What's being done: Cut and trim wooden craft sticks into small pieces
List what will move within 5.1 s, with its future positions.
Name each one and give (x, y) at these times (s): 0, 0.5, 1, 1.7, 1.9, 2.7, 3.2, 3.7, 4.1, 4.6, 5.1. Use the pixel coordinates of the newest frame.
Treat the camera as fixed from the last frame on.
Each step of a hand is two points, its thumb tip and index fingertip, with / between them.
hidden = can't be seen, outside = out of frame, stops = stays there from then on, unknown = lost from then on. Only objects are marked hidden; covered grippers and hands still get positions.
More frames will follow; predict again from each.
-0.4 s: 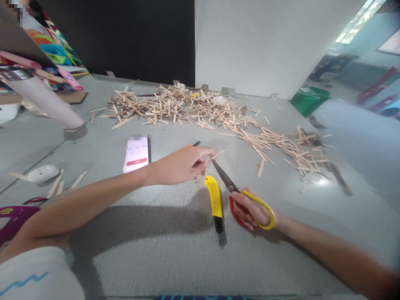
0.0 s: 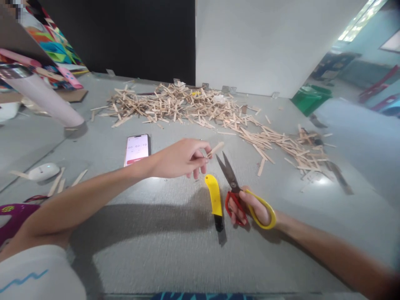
scissors with red and yellow handles: (238, 193) (238, 195) (238, 193) (237, 190) (237, 191) (237, 194) (238, 193) (250, 170) (256, 160) stops
yellow and black utility knife: (216, 204) (216, 204) (216, 204) (216, 204) (216, 204) (216, 204) (216, 204) (216, 204) (216, 204) (230, 176) (229, 172)
wooden craft stick: (214, 151) (216, 154) (214, 154) (215, 152) (215, 151) (217, 153) (216, 155) (204, 132) (210, 142) (194, 145) (203, 155)
left hand: (210, 162)/(209, 163) (209, 165)/(211, 166) (211, 165)/(210, 167) (211, 160)/(210, 165) (212, 160)/(211, 165) (208, 161)/(209, 169) (208, 162)/(212, 168) (203, 130)/(199, 131) (215, 139)/(201, 137) (204, 151)/(199, 148) (208, 165)/(207, 159)
right hand: (237, 190)/(238, 217) (230, 191)/(243, 220) (231, 188)/(249, 220) (234, 185)/(247, 215) (237, 188)/(245, 217) (228, 189)/(242, 217) (229, 190)/(248, 220) (241, 175)/(257, 179) (234, 186)/(214, 183) (236, 180)/(229, 179) (235, 183)/(225, 169)

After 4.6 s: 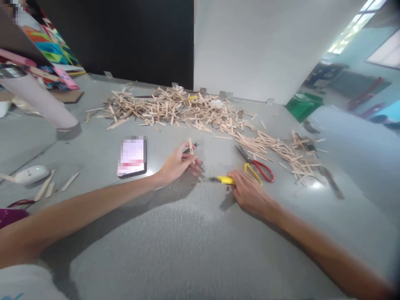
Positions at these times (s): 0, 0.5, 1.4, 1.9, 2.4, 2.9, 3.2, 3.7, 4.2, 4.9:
wooden craft stick: (191, 148) (200, 159) stops
left hand: (201, 155)/(196, 152) (205, 169)/(203, 163) (203, 171)/(203, 164) (201, 172)/(202, 165) (202, 171)/(203, 163) (203, 171)/(204, 165) (203, 170)/(204, 164) (203, 170)/(204, 162) (202, 172)/(205, 163) (206, 166)/(205, 161)
right hand: (232, 184)/(225, 183) (231, 187)/(222, 173) (227, 187)/(221, 172) (226, 187)/(220, 172) (227, 186)/(221, 172) (227, 185)/(220, 172) (226, 186)/(220, 173) (227, 186)/(221, 171) (226, 188)/(219, 173) (226, 189)/(219, 174)

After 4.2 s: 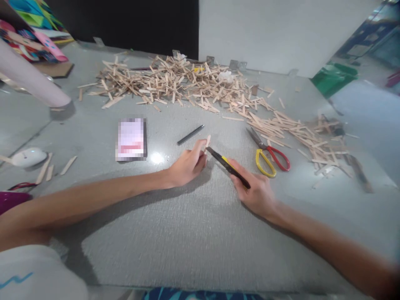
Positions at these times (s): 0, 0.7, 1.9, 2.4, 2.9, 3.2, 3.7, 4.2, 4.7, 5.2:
yellow and black utility knife: (230, 168) (230, 170) (232, 149) (230, 151) (227, 154) (226, 155) (228, 153) (229, 152) stops
wooden craft stick: (208, 144) (206, 143) (220, 165) (223, 166) (221, 169) stops
left hand: (207, 158)/(210, 148) (212, 152)/(211, 146) (215, 168)/(223, 165) (214, 170)/(217, 172) (207, 172)/(213, 177) (208, 176)/(209, 181) (212, 173)/(214, 178) (211, 169)/(212, 173) (208, 168)/(210, 171) (221, 171)/(217, 178)
right hand: (234, 176)/(227, 160) (234, 177)/(226, 161) (225, 156)/(221, 142) (224, 157)/(220, 144) (223, 160)/(217, 147) (222, 161)/(216, 148) (223, 159)/(220, 145) (223, 159)/(221, 145) (222, 159)/(220, 146) (224, 159)/(222, 144)

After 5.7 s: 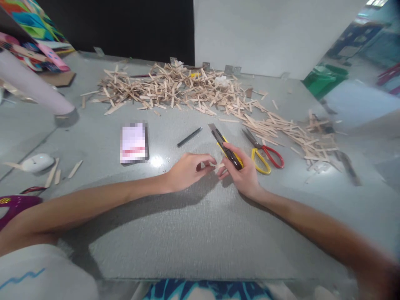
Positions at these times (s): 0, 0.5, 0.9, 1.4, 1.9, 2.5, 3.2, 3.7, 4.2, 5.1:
yellow and black utility knife: (227, 150) (226, 151) (226, 150) (228, 150) (240, 141) (250, 141) (253, 154) (261, 167) (257, 180) (243, 189)
wooden craft stick: (217, 166) (216, 167) (216, 166) (216, 166) (218, 157) (201, 130) (197, 133) (207, 149) (213, 152) (212, 156)
left hand: (213, 166)/(214, 169) (207, 167)/(208, 171) (206, 168)/(208, 170) (210, 168)/(209, 170) (222, 168)/(212, 173) (203, 138)/(204, 148) (203, 147)/(207, 138) (208, 158)/(213, 155) (211, 163)/(214, 162) (212, 170)/(215, 165)
right hand: (222, 158)/(221, 144) (221, 158)/(220, 145) (221, 158)/(221, 145) (222, 159)/(222, 144) (236, 151)/(236, 133) (256, 148)/(258, 143) (260, 147)/(250, 143) (235, 160)/(234, 153) (230, 170)/(228, 164) (225, 178)/(215, 169)

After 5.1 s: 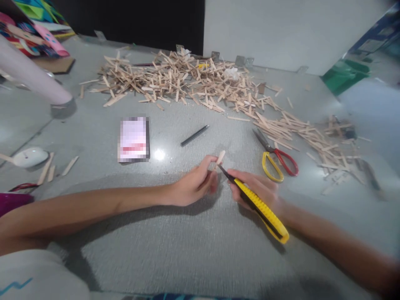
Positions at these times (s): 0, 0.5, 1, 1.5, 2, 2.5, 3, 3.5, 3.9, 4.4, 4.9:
yellow and black utility knife: (255, 202) (254, 200) (256, 199) (253, 201) (252, 201) (255, 201) (256, 202) (254, 204) (261, 193) (264, 177) (264, 174)
left hand: (218, 176)/(223, 169) (219, 177)/(220, 172) (216, 184)/(221, 171) (218, 177)/(219, 170) (216, 181)/(220, 170) (216, 182)/(218, 173) (218, 179)/(219, 172) (217, 181)/(219, 170) (219, 178)/(220, 172) (220, 170)/(220, 172) (221, 170)/(222, 171)
right hand: (234, 186)/(224, 176) (230, 183)/(220, 173) (229, 180)/(223, 173) (230, 183)/(221, 173) (228, 183)/(220, 173) (228, 182)/(221, 173) (230, 185)/(225, 173) (229, 186)/(223, 175) (232, 179)/(224, 172) (236, 169)/(226, 165) (238, 168)/(228, 164)

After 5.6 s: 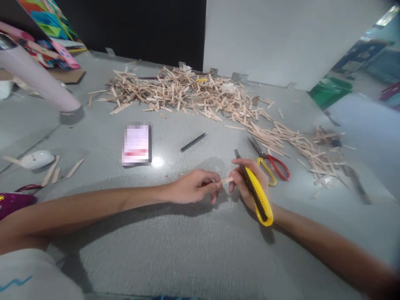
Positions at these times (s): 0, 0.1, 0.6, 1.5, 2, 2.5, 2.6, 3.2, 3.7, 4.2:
yellow and black utility knife: (256, 192) (254, 191) (247, 191) (240, 197) (241, 204) (246, 201) (246, 200) (244, 197) (262, 201) (254, 201)
wooden craft stick: (224, 181) (224, 181) (226, 180) (224, 175) (220, 180) (227, 179) (227, 177) (228, 176) (221, 167) (219, 164)
left hand: (225, 185)/(218, 195) (225, 186)/(221, 190) (216, 185)/(224, 183) (207, 179)/(213, 182) (208, 174)/(211, 174) (220, 176)/(217, 181) (219, 175)/(217, 179) (211, 182)/(219, 181) (219, 177)/(217, 178) (217, 175)/(220, 170)
right hand: (231, 172)/(232, 164) (232, 171)/(232, 165) (229, 172)/(230, 169) (227, 178)/(223, 175) (231, 186)/(224, 181) (232, 188)/(234, 179) (231, 186)/(234, 178) (230, 183)/(231, 174) (240, 183)/(240, 165) (230, 186)/(227, 177)

